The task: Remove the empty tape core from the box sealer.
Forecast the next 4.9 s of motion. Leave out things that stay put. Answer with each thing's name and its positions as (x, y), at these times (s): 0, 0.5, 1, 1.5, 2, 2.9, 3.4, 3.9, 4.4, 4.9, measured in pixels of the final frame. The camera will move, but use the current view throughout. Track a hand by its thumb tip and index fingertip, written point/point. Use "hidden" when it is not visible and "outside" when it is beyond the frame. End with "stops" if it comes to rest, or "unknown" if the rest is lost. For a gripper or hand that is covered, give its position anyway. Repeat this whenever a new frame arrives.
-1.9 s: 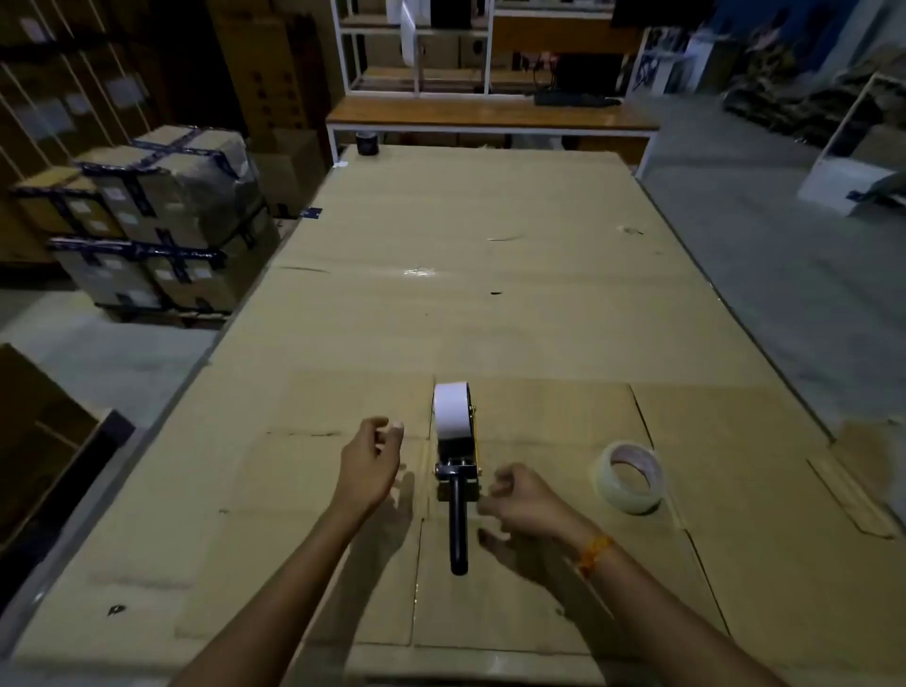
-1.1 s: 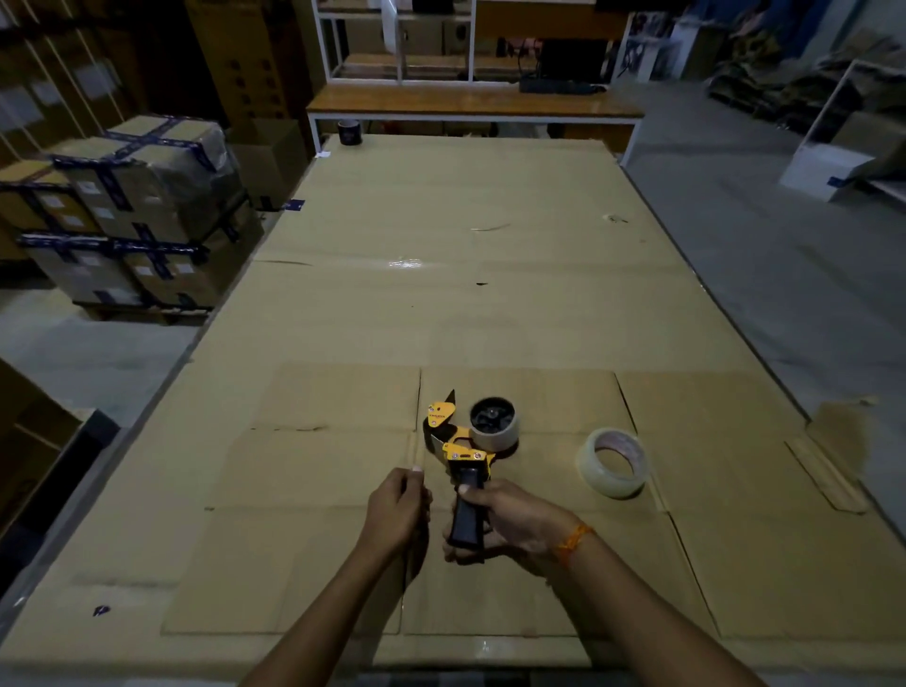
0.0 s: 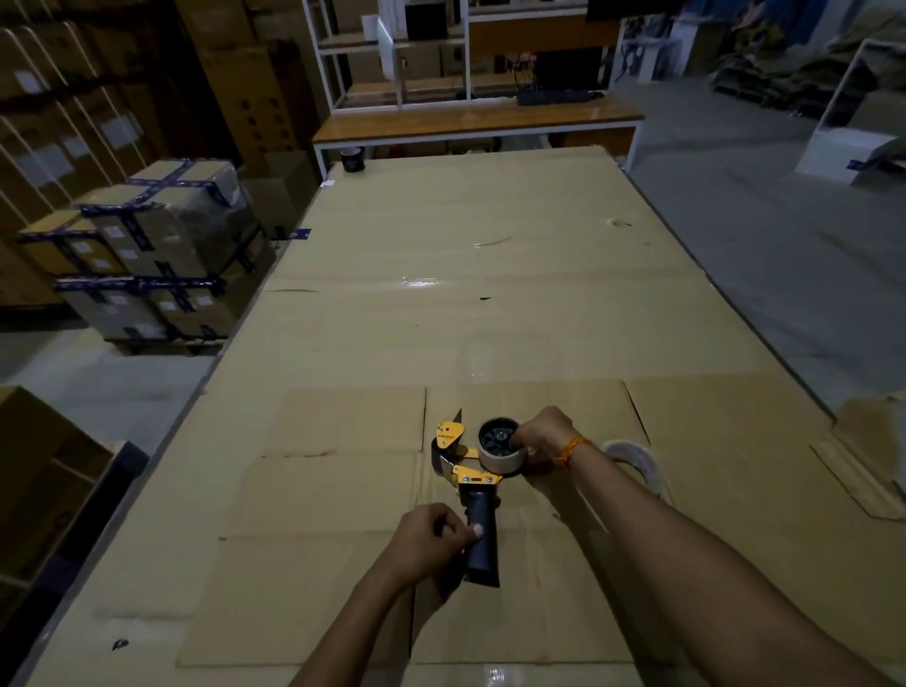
yellow and black tape dispenser: (476, 479) (476, 480) (482, 476) (478, 485) (473, 484) (463, 486) (435, 464) stops
empty white tape core: (500, 445) (501, 443) (493, 438) (492, 438) (477, 431) (462, 423) (462, 409) (455, 408) stops
left hand: (478, 527)/(460, 538) (484, 521)/(455, 522) (476, 477)/(453, 493) (482, 418)/(469, 409) (461, 429)/(453, 434) (455, 425)/(456, 419) (481, 433)/(460, 399) (472, 427)/(451, 401) (474, 418)/(452, 409) (475, 426)/(457, 399)
right hand: (508, 447)/(525, 444) (511, 449)/(520, 440) (502, 426)/(513, 430) (510, 427)/(509, 431) (489, 448)/(493, 428) (455, 457)/(472, 408) (454, 454)/(464, 403) (446, 437)/(457, 414) (442, 433)/(457, 402) (445, 436)/(459, 402)

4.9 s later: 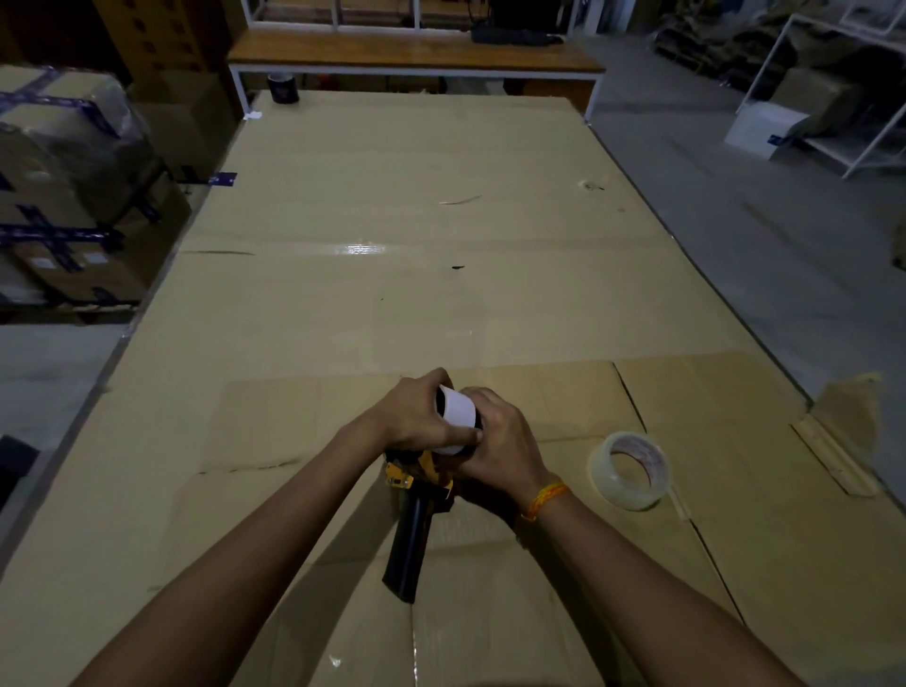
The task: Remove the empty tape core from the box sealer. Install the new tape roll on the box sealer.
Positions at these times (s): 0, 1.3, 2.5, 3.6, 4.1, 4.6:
yellow and black tape dispenser: (426, 479) (437, 483) (440, 484) (456, 492) (448, 472) (453, 484)
empty white tape core: (456, 418) (472, 419) (479, 423) (497, 434) (553, 434) (554, 437)
left hand: (478, 431)/(450, 396) (491, 440)/(447, 413) (493, 452)/(458, 408) (520, 451)/(476, 397) (503, 463)/(483, 436) (466, 491)/(466, 463)
right hand: (440, 443)/(453, 400) (451, 441)/(462, 388) (457, 449)/(468, 403) (476, 464)/(482, 388) (526, 445)/(566, 401) (578, 492)/(631, 413)

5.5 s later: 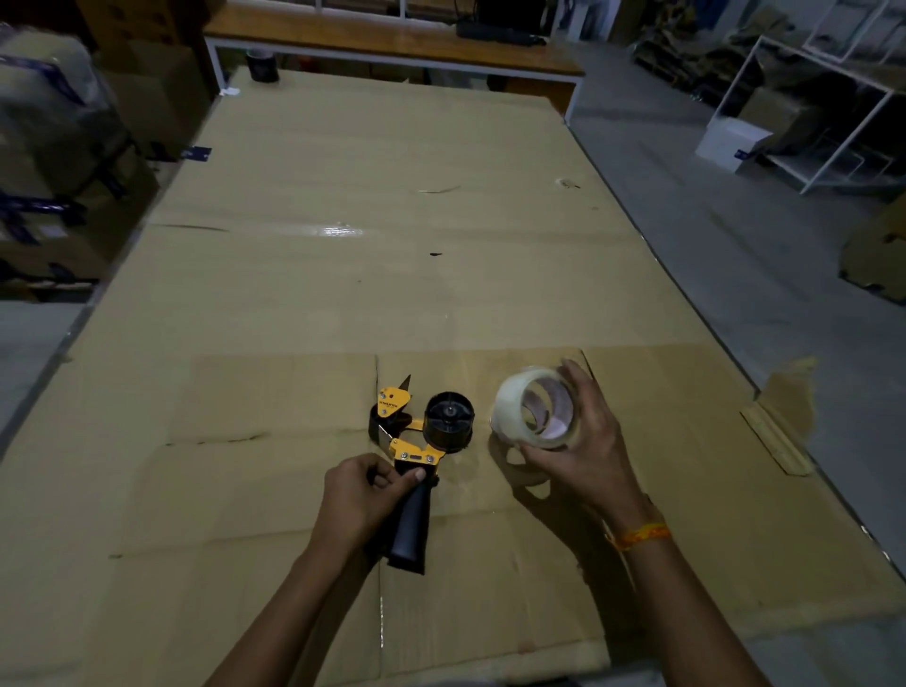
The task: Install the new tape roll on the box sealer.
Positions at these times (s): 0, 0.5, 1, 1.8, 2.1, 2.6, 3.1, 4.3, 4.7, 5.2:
yellow and black tape dispenser: (416, 455) (423, 459) (424, 459) (422, 459) (425, 461) (428, 466) (427, 466) (440, 469) stops
clear tape roll: (535, 408) (449, 404) (444, 412) (440, 420) (439, 420) (444, 418) (444, 417) (450, 421) stops
left hand: (420, 472)/(397, 487) (425, 480)/(404, 500) (426, 478)/(404, 499) (427, 480)/(403, 507) (431, 477)/(410, 515) (424, 514)/(426, 515) (379, 500)/(388, 500) (413, 426)/(400, 418) (413, 424)/(407, 422) (420, 437)/(413, 437)
right hand: (519, 445)/(564, 367) (428, 432)/(463, 354) (428, 438)/(446, 383) (459, 450)/(425, 386) (464, 445)/(427, 370) (404, 475)/(400, 454) (405, 497)/(402, 457) (438, 511)/(455, 491) stops

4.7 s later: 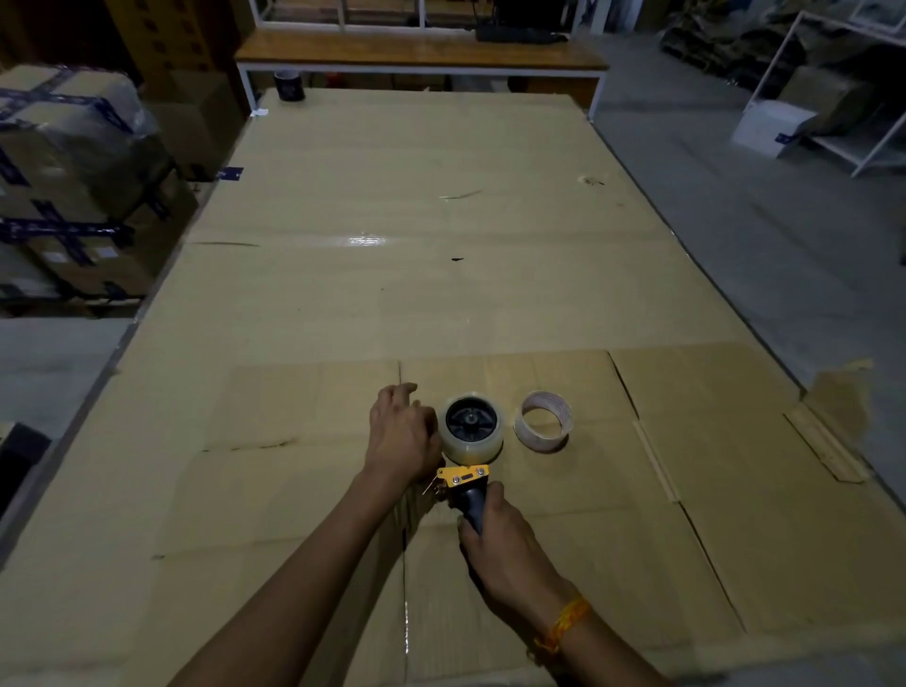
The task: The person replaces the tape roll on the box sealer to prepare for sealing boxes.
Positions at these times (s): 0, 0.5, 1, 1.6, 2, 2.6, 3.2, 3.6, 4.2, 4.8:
clear tape roll: (471, 428) (473, 427) (469, 426) (467, 426) (460, 425) (448, 425) stops
left hand: (435, 430)/(430, 428) (442, 443)/(435, 443) (439, 467)/(432, 469) (424, 479)/(418, 483) (416, 480)/(404, 487) (373, 478)/(368, 478) (377, 444)/(368, 425) (374, 447)/(373, 430) (384, 457)/(382, 458) (377, 441)/(380, 439)
right hand: (460, 514)/(473, 498) (461, 513)/(471, 498) (462, 512)/(472, 497) (462, 512)/(473, 495) (465, 511)/(475, 494) (487, 507)/(490, 482) (492, 498)/(492, 471) (493, 498)/(493, 472) stops

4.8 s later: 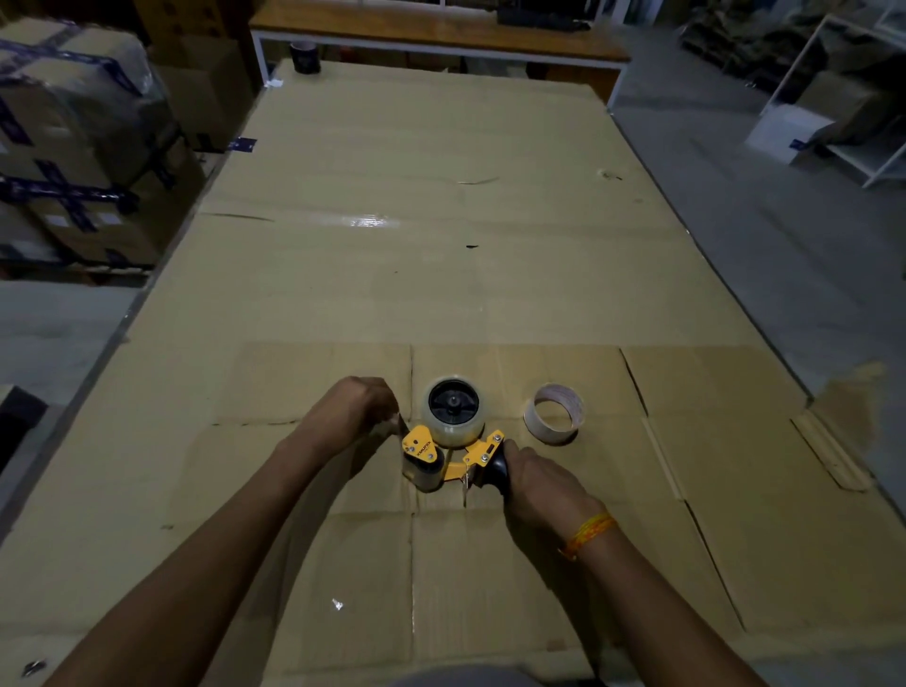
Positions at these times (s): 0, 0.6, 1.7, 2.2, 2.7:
yellow and black tape dispenser: (478, 455) (479, 454) (470, 456) (470, 458) (455, 424)
clear tape roll: (453, 409) (453, 410) (453, 410) (466, 411) (476, 387)
left hand: (388, 424)/(392, 423) (394, 398)/(389, 396) (382, 390)/(379, 392) (360, 378)/(370, 393) (357, 385)/(368, 410)
right hand: (508, 489)/(504, 456) (507, 485)/(507, 458) (452, 464)/(480, 430) (446, 475)/(481, 466) (428, 436)/(477, 427)

